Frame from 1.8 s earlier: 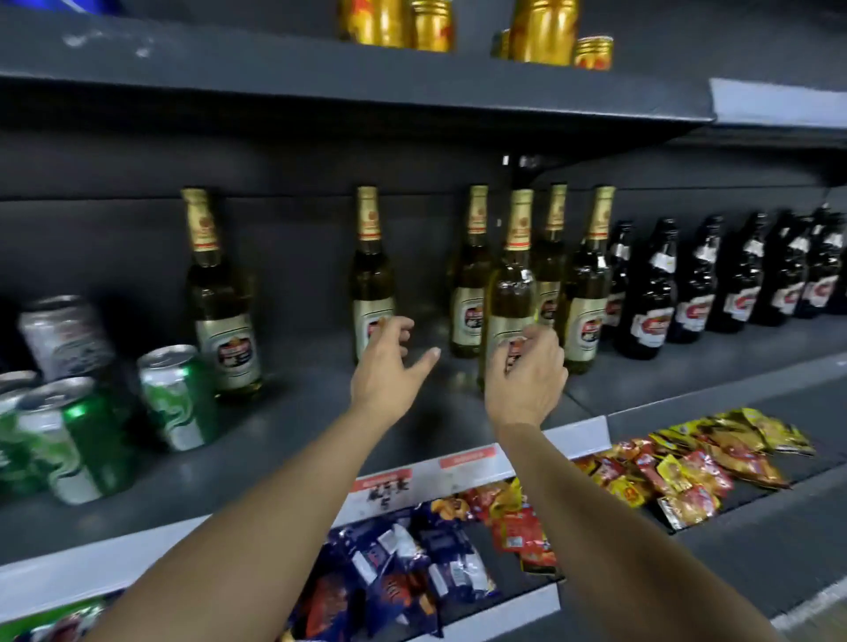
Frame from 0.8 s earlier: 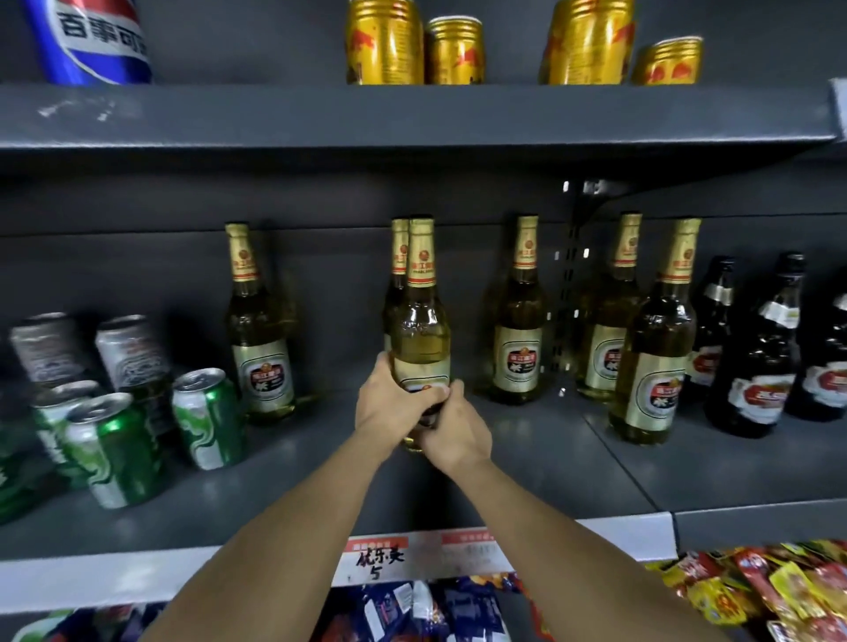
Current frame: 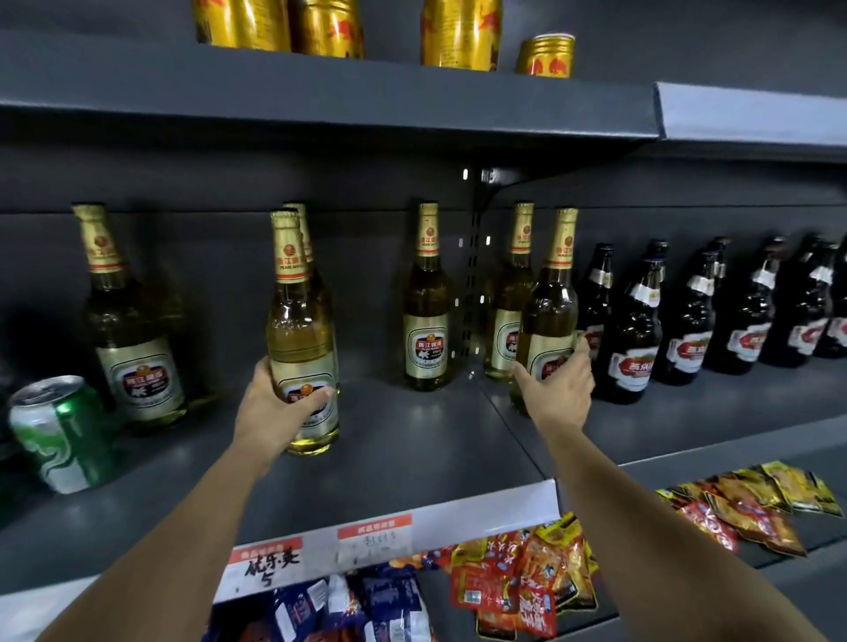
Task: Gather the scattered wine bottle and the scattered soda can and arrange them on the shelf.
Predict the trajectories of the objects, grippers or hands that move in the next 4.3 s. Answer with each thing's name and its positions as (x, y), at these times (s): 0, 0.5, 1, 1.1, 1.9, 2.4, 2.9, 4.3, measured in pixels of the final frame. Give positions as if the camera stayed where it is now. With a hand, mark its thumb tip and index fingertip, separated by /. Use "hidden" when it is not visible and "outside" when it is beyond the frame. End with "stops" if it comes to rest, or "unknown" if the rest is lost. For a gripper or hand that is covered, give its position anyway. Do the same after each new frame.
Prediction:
gold-labelled glass bottle: (549, 318) (517, 326) (451, 321) (451, 321) (448, 333) stops
gold-labelled glass bottle: (511, 298) (511, 298) (511, 298) (511, 298) (515, 289) (561, 322) (516, 348) (124, 369)
green can: (64, 434) (64, 434) (64, 434) (64, 434) (64, 434) (64, 434) (64, 434) (43, 442)
left hand: (330, 391)/(290, 361) (331, 392)/(291, 359) (362, 366)/(323, 352) (436, 368)/(387, 340) (473, 380)/(429, 345) (467, 369)/(405, 345) (272, 426)/(262, 415) (35, 431)/(59, 371)
right hand: (514, 365)/(583, 343) (484, 379)/(532, 372) (421, 386)/(472, 369) (429, 388)/(472, 371) (483, 341)/(524, 330) (522, 370)/(572, 361) (449, 405)/(527, 402) (112, 448)/(200, 409)

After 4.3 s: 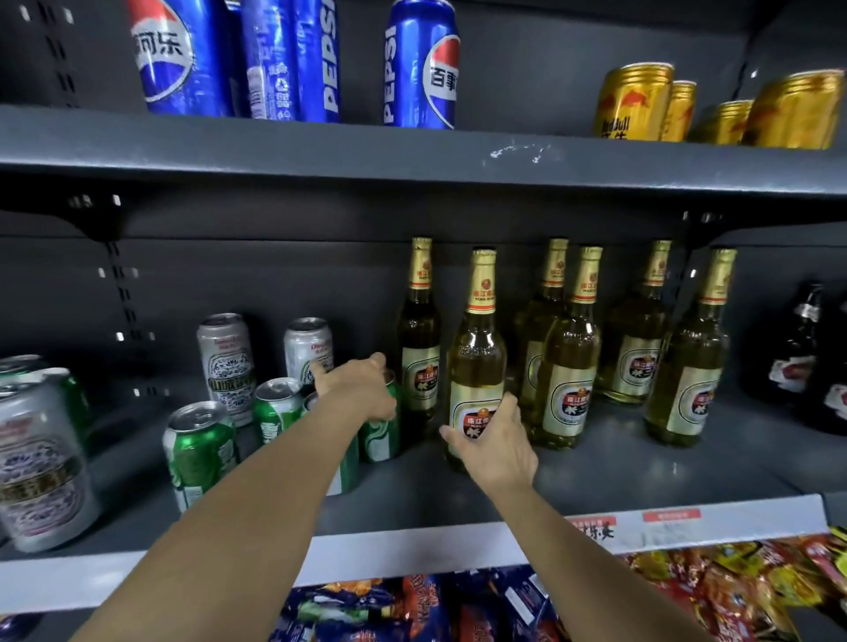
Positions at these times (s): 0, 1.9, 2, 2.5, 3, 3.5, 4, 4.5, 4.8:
gold-labelled glass bottle: (478, 364) (441, 353) (446, 353) (449, 359) stops
green can: (201, 454) (201, 454) (201, 454) (201, 454) (201, 454) (201, 454) (201, 454) (208, 449) (184, 460)
green can: (343, 463) (343, 463) (343, 463) (343, 463) (343, 463) (343, 463) (343, 463) (327, 441) (324, 447)
left hand: (382, 408)/(379, 364) (468, 378)/(428, 344) (472, 378)/(434, 345) (476, 390)/(428, 350) (474, 404)/(430, 373) (469, 414)/(427, 373) (383, 411)/(376, 395) (249, 440)/(194, 396) (212, 445)/(168, 410)
right hand: (441, 427)/(495, 402) (453, 366)/(442, 368) (435, 367)/(440, 371) (429, 449)/(448, 404) (432, 442)/(461, 393) (433, 446)/(459, 394) (422, 444)/(429, 406) (280, 429)/(325, 380) (284, 438)/(325, 386)

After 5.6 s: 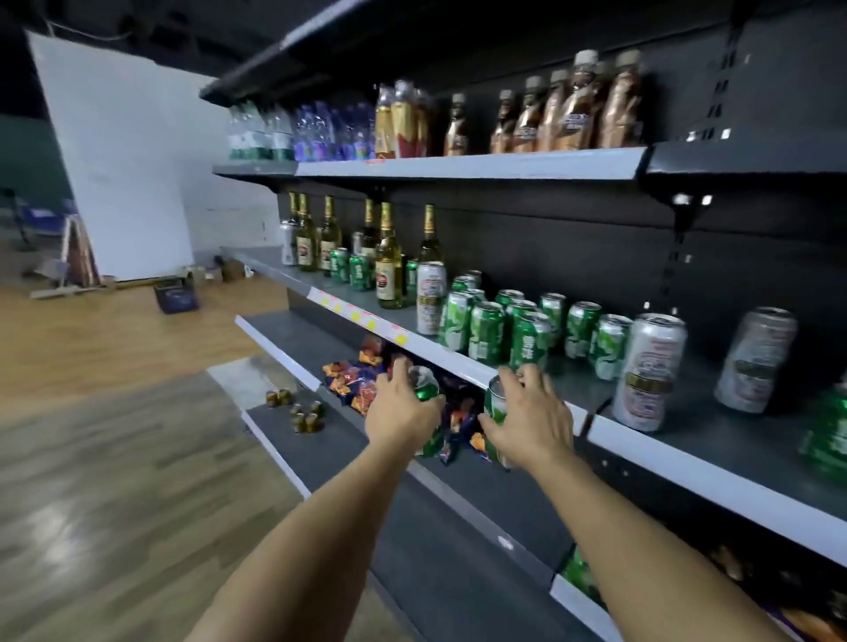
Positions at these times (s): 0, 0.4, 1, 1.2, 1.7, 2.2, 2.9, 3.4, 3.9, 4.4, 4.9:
gold-labelled glass bottle: (388, 262) (388, 262) (388, 262) (388, 262) (388, 262) (388, 262) (388, 262) (390, 255) (389, 252) (374, 247) (328, 265)
gold-labelled glass bottle: (429, 245) (429, 245) (429, 245) (429, 245) (429, 245) (429, 245) (429, 245) (429, 259) (421, 255) (386, 247) (325, 265)
green can: (423, 410) (291, 375) (297, 307) (304, 286) (331, 270) stops
green can: (500, 421) (355, 362) (336, 299) (339, 284) (356, 280) stops
left hand: (438, 392)/(408, 365) (302, 358)/(282, 344) (302, 291)/(290, 283) (308, 271)/(295, 268) (335, 260)/(328, 251) (344, 264)/(340, 251) (386, 265)/(375, 247) (395, 263)/(390, 250) (395, 264)/(390, 255) (383, 258)/(377, 251) (342, 279)/(336, 271)
right hand: (474, 405)/(494, 371) (337, 346)/(360, 325) (322, 288)/(337, 272) (325, 273)/(340, 259) (342, 270)/(360, 254) (340, 272)/(355, 257) (404, 268)/(421, 263) (416, 272)/(452, 264) (415, 270)/(439, 270) (386, 263)/(412, 263) (338, 287)/(367, 289)

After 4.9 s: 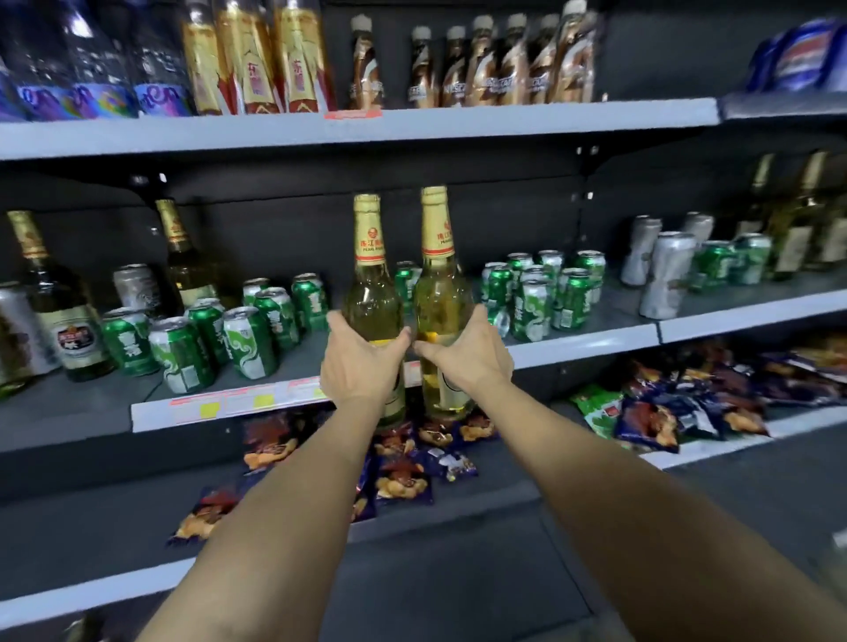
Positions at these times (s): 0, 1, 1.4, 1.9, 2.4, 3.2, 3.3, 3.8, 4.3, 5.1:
gold-labelled glass bottle: (375, 315) (763, 269) (782, 222) (771, 225) (770, 230) (774, 236) stops
gold-labelled glass bottle: (443, 307) outside outside (835, 223) (819, 229) (830, 231) stops
tall white can: (443, 301) (443, 301) (443, 301) (443, 301) (443, 301) (443, 301) (443, 301) (443, 301) (443, 299) (305, 300)
green can: (494, 317) (494, 317) (494, 317) (494, 317) (494, 317) (494, 317) (494, 317) (494, 317) (470, 315) (374, 299)
left hand: (408, 326)/(350, 324) (802, 271)/(740, 267) (817, 225)/(759, 223) (802, 229)/(753, 228) (801, 236)/(752, 232) (695, 267)/(676, 268) (654, 265)/(637, 267) (483, 300)/(443, 301) (461, 309)/(429, 309) (329, 304)/(297, 313)
right hand: (411, 341)/(462, 320) outside outside (811, 235)/(845, 227) (795, 245)/(824, 236) (717, 279)/(716, 273) (678, 281)/(675, 276) (534, 292)/(521, 283) (468, 338)/(468, 298) (365, 316)/(378, 272)

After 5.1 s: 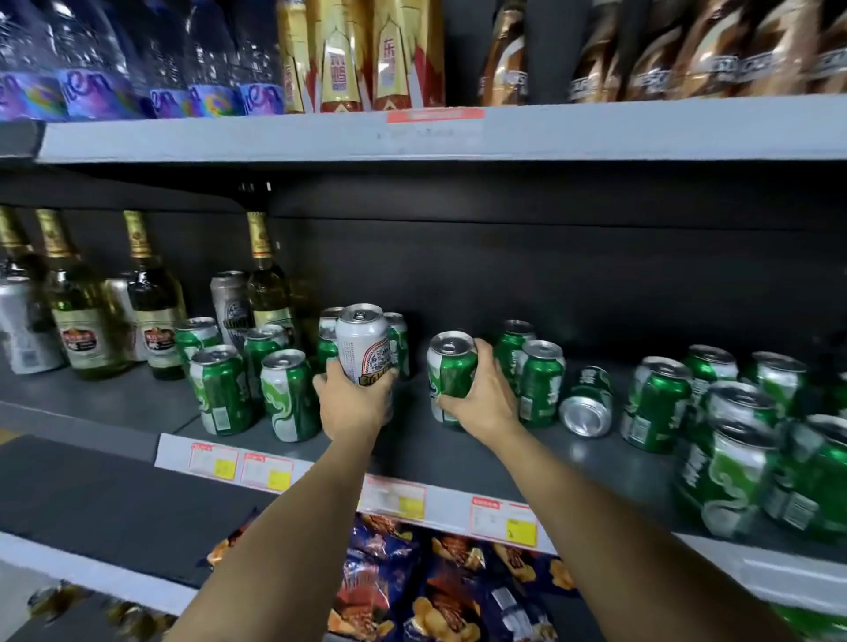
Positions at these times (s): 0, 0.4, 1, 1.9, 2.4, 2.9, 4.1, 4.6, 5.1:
green can: (453, 377) (424, 379) (423, 381) (423, 381) (423, 381) (423, 381) hidden hidden hidden
green can: (586, 401) (586, 401) (587, 390) (568, 396) (470, 401) (458, 383) (458, 383) (458, 383) hidden
left hand: (392, 369)/(353, 370) (391, 365)/(349, 361) (506, 386)/(498, 373) (606, 410)/(590, 415) (515, 423)/(467, 405) (611, 461)/(567, 422) outside outside outside
right hand: (435, 397)/(469, 339) (407, 395)/(446, 351) (553, 401)/(580, 370) (582, 438)/(614, 397) (582, 484)/(583, 439) (786, 585)/(777, 536) outside outside outside

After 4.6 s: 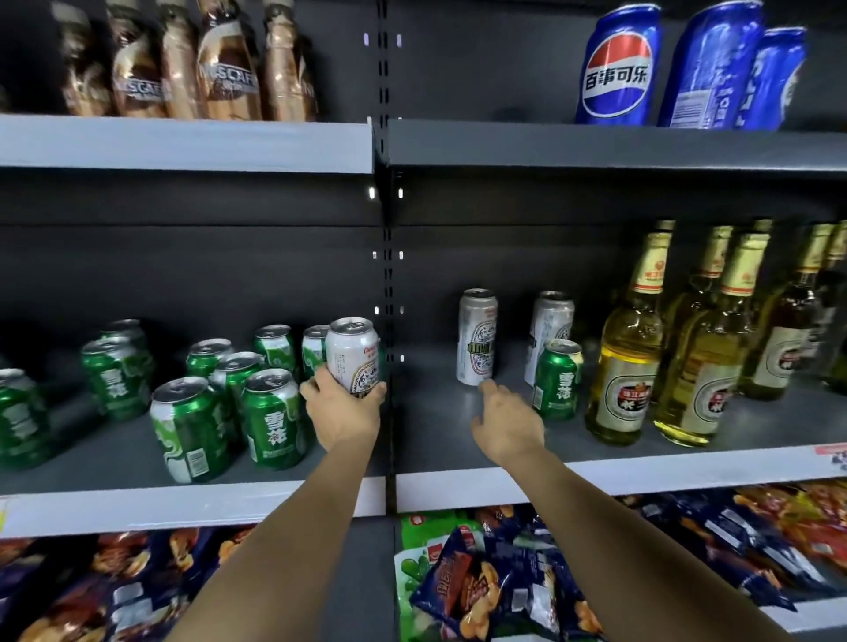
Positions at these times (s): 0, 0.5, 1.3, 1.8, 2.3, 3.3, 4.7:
gold-labelled glass bottle: (630, 351) (630, 351) (630, 351) (630, 351) (630, 351) (630, 351) (631, 331)
green can: (557, 379) (563, 369) (434, 350) (411, 345) (421, 340) stops
tall silver can: (476, 336) (476, 336) (476, 336) (477, 334) (456, 334) stops
tall silver can: (549, 334) (549, 334) (549, 334) (549, 334) (549, 334) (549, 333) (446, 370)
left hand: (382, 383)/(328, 373) (454, 368)/(434, 333) (452, 375)/(420, 343) (430, 357)/(391, 346) (430, 345)/(410, 307) (566, 349)/(543, 337) (659, 359)/(581, 319)
right hand: (479, 412)/(483, 386) (526, 364)/(541, 319) (426, 358)/(435, 323) (462, 340)/(505, 311) (444, 347)/(473, 331) (559, 345)/(558, 349) (627, 418)/(655, 384)

